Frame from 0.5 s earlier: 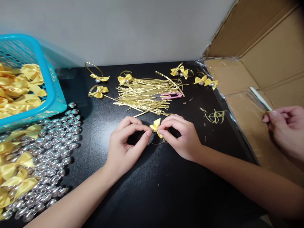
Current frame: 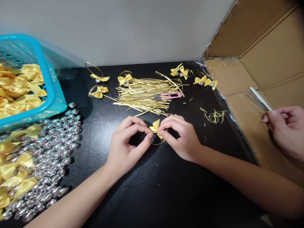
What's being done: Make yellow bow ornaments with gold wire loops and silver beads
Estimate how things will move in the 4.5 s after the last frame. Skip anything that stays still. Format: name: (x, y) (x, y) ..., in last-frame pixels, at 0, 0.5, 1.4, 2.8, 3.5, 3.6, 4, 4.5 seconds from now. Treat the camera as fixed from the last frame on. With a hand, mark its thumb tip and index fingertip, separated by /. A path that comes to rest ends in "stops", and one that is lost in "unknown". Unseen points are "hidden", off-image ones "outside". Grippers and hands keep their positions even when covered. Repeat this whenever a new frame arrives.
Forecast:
left hand: (151, 133)/(152, 135) (153, 136)/(153, 140) (153, 137)/(153, 140) (152, 136)/(150, 141) (149, 135)/(149, 140) (149, 135)/(149, 139) (151, 135)/(151, 139) (151, 138)/(152, 142)
right hand: (159, 130)/(159, 134) (158, 132)/(158, 136) (159, 133)/(158, 135) (158, 135)/(157, 133) (164, 129)/(163, 132) (162, 132)/(160, 129) (160, 129)/(160, 134) (165, 136)/(164, 136)

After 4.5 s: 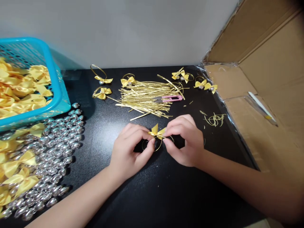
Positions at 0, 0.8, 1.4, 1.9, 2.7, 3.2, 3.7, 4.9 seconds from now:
left hand: (152, 140)/(153, 143) (154, 138)/(153, 142) (154, 138)/(155, 141) (154, 139)/(155, 142) (153, 138)/(154, 142) (153, 138)/(155, 142) (155, 139)/(155, 143) (146, 133)/(146, 137)
right hand: (165, 138)/(165, 138) (163, 134)/(162, 137) stops

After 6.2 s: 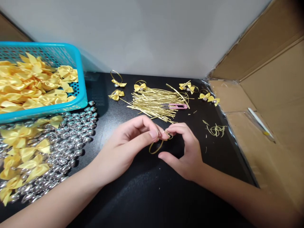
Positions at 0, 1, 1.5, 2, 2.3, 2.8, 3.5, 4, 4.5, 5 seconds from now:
yellow bow ornament with gold loop: (161, 138) (167, 137) (169, 138) (171, 146) (169, 149) (162, 140) (157, 134) (162, 143) (164, 143) (160, 139)
left hand: (159, 131)/(158, 139) (158, 132)/(162, 122) (167, 142)/(169, 135) (168, 150)/(170, 145) (173, 159)/(174, 157) (168, 142)/(171, 144) (160, 133)/(162, 131) (159, 144)/(162, 141) (159, 144)/(160, 150) (158, 141)/(159, 140)
right hand: (159, 151)/(167, 133) (164, 143)/(168, 130) (161, 144)/(164, 133) (165, 156)/(165, 154) (165, 160)/(164, 157) (164, 154)/(166, 153) (169, 149)/(172, 153) (173, 130)/(168, 137) (166, 145)/(168, 145) (167, 143)/(172, 146)

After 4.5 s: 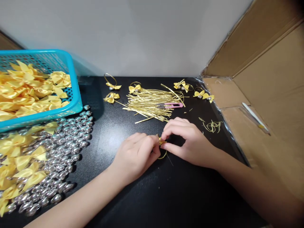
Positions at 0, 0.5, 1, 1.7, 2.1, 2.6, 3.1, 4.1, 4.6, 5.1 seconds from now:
yellow bow ornament with gold loop: (161, 142) (157, 139) (155, 135) (153, 136) (149, 133) stops
needle with gold thread: (169, 158) (168, 156) (165, 150) (163, 146) (157, 146) (161, 152) (167, 149) (166, 158) (194, 137) (222, 115)
left hand: (156, 143)/(157, 149) (154, 141)/(156, 139) (154, 139)/(153, 132) (152, 140)/(153, 137) (149, 137)/(148, 133) (149, 135)/(148, 134) (153, 135)/(157, 135) (151, 137)/(156, 134) (149, 135)/(152, 135) (151, 135)/(145, 115)
right hand: (163, 144)/(165, 144) (164, 142)/(169, 145) (162, 150)/(166, 151) (164, 139)/(162, 142) (161, 145)/(162, 150) (167, 160)/(175, 167) (173, 157)/(196, 170) (174, 167)/(197, 181) unknown

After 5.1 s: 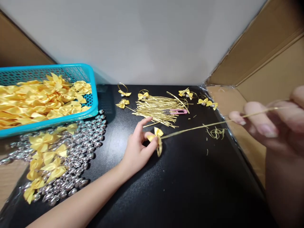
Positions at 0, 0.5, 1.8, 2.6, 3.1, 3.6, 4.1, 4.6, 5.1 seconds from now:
yellow bow ornament with gold loop: (156, 136) (160, 137) (165, 147) (171, 150) (169, 146) (162, 136) (162, 134) (164, 137) (166, 137)
needle with gold thread: (223, 122) (215, 143) (204, 111) (211, 105) (209, 125) (205, 170) hidden hidden hidden
left hand: (158, 138)/(153, 120) (164, 141)/(161, 133) (169, 139)/(169, 144) (171, 145)/(170, 147) (169, 143)/(164, 147) (161, 134)/(155, 138) (161, 136)/(153, 140) (164, 139)/(156, 138) (163, 136)/(163, 138)

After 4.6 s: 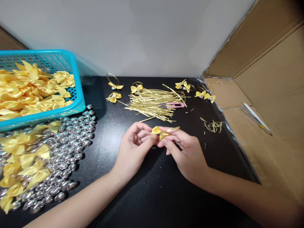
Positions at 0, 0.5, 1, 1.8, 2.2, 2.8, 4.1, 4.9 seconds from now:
yellow bow ornament with gold loop: (160, 133) (162, 133) (161, 135) (160, 133) (162, 134) (165, 136) (166, 137) (158, 134)
left hand: (160, 135)/(151, 134) (158, 132)/(158, 134) (155, 129)/(156, 132) (161, 133)/(160, 131) (157, 133)/(157, 128) (161, 137)/(158, 138) (166, 138)/(166, 140) (156, 131)/(154, 134)
right hand: (163, 140)/(158, 146) (165, 139)/(159, 138) (163, 140)/(157, 139) (163, 139)/(157, 137) (164, 137)/(174, 140) (164, 136)/(172, 139) (164, 135)/(171, 139) (161, 142)/(167, 140)

